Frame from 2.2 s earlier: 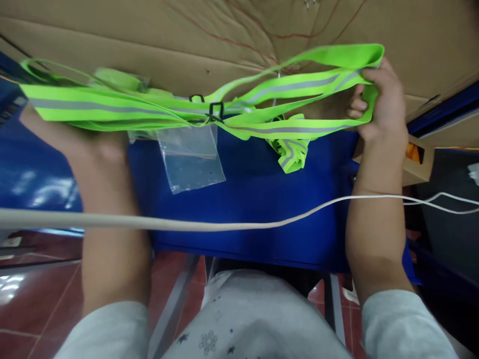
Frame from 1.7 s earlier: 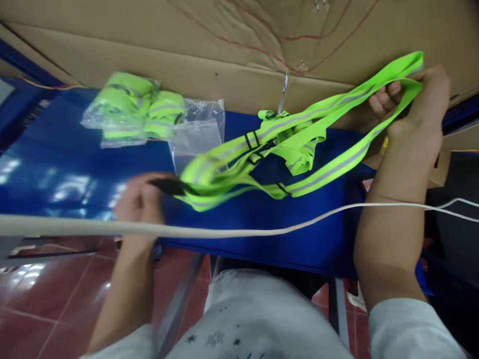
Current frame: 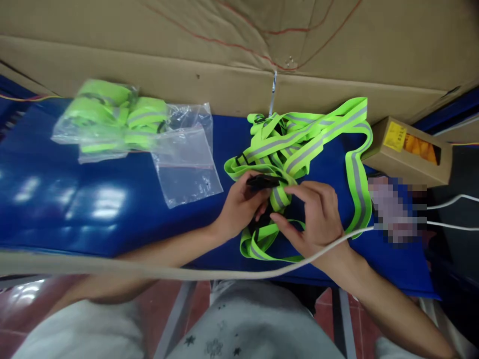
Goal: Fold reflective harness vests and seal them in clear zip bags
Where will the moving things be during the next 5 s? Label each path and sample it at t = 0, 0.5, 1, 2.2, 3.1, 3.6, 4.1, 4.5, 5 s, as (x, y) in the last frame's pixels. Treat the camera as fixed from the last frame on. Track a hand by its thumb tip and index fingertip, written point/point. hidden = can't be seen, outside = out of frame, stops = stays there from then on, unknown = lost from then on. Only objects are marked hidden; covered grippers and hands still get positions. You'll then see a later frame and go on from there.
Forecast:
left hand: (277, 188)/(267, 183) (252, 177)/(259, 175) unknown
right hand: (276, 212)/(284, 184) (286, 202)/(280, 203) (291, 217)/(281, 222) (283, 212)/(280, 216) (289, 204)/(284, 204) (283, 205)/(275, 203) (291, 198)/(286, 175) (290, 203)/(284, 183) (292, 201)/(282, 182)

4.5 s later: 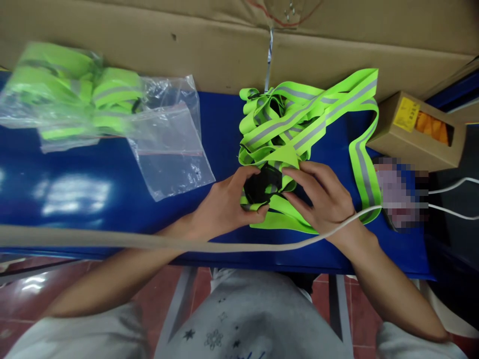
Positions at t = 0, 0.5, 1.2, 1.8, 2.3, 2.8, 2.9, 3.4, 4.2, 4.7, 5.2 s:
neon green reflective harness vest: (293, 155) (295, 152) (295, 153) (291, 156) (291, 168) (232, 197) (270, 191) (301, 166) (308, 32) outside hidden
left hand: (262, 206)/(258, 173) (263, 204)/(265, 163) (260, 201)/(268, 154) (258, 203)/(262, 146) (246, 192)/(241, 153) (207, 209)/(173, 121) (222, 235)/(193, 152) unknown
right hand: (290, 192)/(283, 170) (292, 189)/(281, 168) (295, 192)/(280, 177) (297, 194)/(289, 162) (312, 176)/(315, 151) (301, 195)/(302, 171) (283, 223)/(295, 164) unknown

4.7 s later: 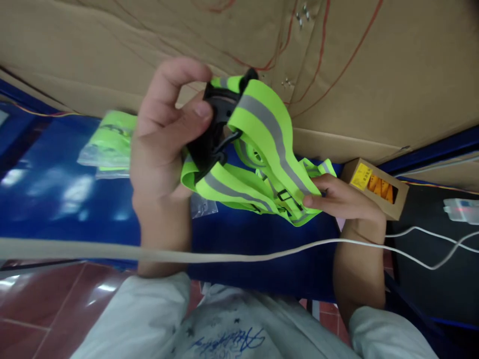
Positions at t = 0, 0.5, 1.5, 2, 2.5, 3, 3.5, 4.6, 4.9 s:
neon green reflective harness vest: (262, 160) (265, 186) (219, 161) (199, 164) (209, 207) (254, 206) (268, 217) (281, 227) (282, 228)
left hand: (212, 114)/(198, 75) (226, 128)/(226, 101) (157, 88)/(146, 59) unknown
right hand: (295, 206)/(311, 209) (244, 251)/(249, 230) (200, 256)/(199, 228) (237, 236)/(239, 234) (275, 261)/(267, 252) (284, 167)/(285, 172) (297, 212)/(284, 182) (261, 290)/(247, 281) (257, 290)/(250, 281)

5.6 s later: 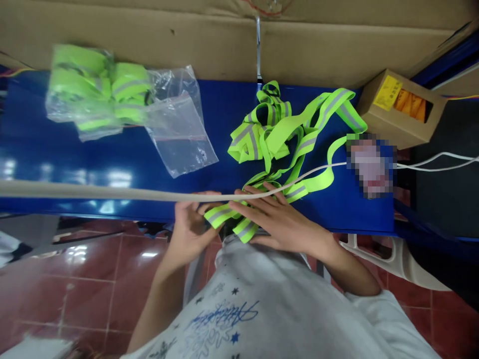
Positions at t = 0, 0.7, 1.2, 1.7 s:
neon green reflective harness vest: (288, 175) (289, 169) (282, 165) (272, 174)
left hand: (224, 226)/(202, 198) (235, 212)/(225, 187) (217, 212)/(211, 205) (200, 222)/(210, 209)
right hand: (251, 238)/(229, 206) (247, 207)/(242, 200) (280, 202)/(257, 190) (271, 207)/(268, 208)

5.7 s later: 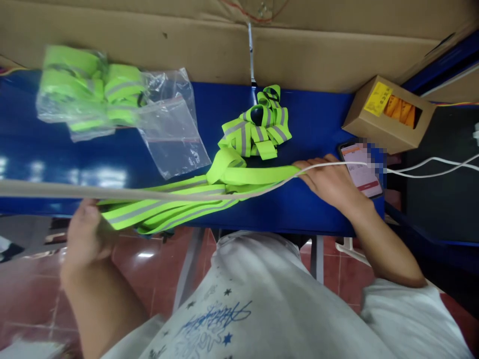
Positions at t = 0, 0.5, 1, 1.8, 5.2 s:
neon green reflective harness vest: (217, 187) (249, 177) (261, 169) (266, 166) (146, 249)
left hand: (88, 204)/(110, 198) (194, 244)/(193, 219) (215, 250)/(209, 229) (231, 239)/(240, 223) unknown
right hand: (300, 172)/(295, 165) (318, 111)/(314, 110) (305, 210)/(298, 184) (254, 247)/(252, 222) (174, 267)/(163, 249)

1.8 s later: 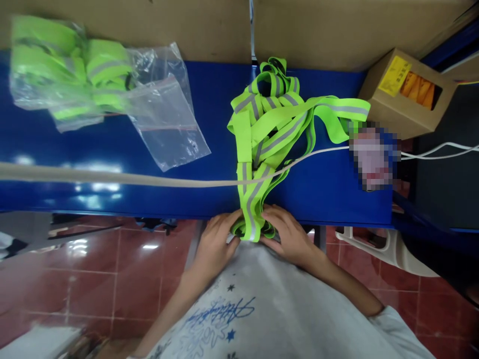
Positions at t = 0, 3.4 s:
neon green reflective harness vest: (269, 155) (147, 244)
right hand: (259, 239)/(256, 214) (177, 261)/(164, 242)

